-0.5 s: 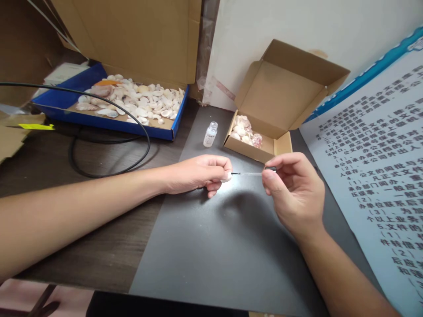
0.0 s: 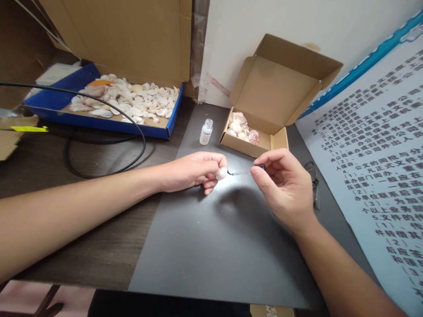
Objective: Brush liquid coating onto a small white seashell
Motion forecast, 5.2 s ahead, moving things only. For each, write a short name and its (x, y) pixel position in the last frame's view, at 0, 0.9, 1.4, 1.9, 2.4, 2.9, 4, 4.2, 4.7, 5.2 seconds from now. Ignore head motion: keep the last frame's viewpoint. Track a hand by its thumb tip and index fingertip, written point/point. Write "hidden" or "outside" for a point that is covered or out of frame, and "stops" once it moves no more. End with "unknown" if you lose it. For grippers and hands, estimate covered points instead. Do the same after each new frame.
right hand: (249, 170)/(258, 169) (245, 172)/(243, 168) (246, 169)/(244, 167) (246, 172)/(244, 167) (255, 165)/(251, 162) (252, 171)/(251, 169) (258, 173)/(257, 170) (257, 172)/(260, 167) (258, 169)/(267, 167) (257, 173)/(266, 169)

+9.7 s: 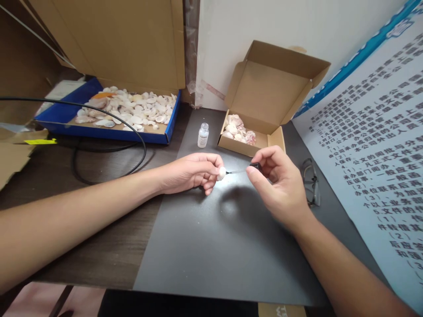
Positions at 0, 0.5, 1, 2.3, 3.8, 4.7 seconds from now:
applicator brush with black cap: (243, 170) (241, 172) (239, 175) (238, 178) (245, 175) (245, 176)
right hand: (245, 171)/(254, 168) (245, 173)/(253, 168) (241, 166)/(252, 168) (239, 167)/(253, 172) (250, 161)/(261, 167) (249, 171)/(264, 174)

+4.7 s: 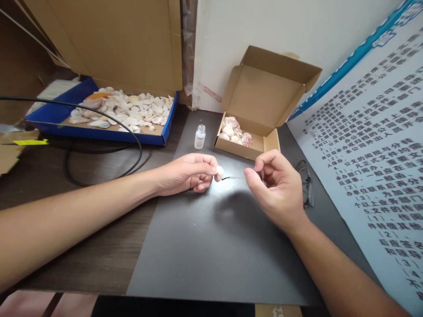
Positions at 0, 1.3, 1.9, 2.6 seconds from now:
right hand: (245, 172)/(260, 175) (245, 171)/(257, 171) (247, 171)/(258, 168) (243, 176)/(249, 173)

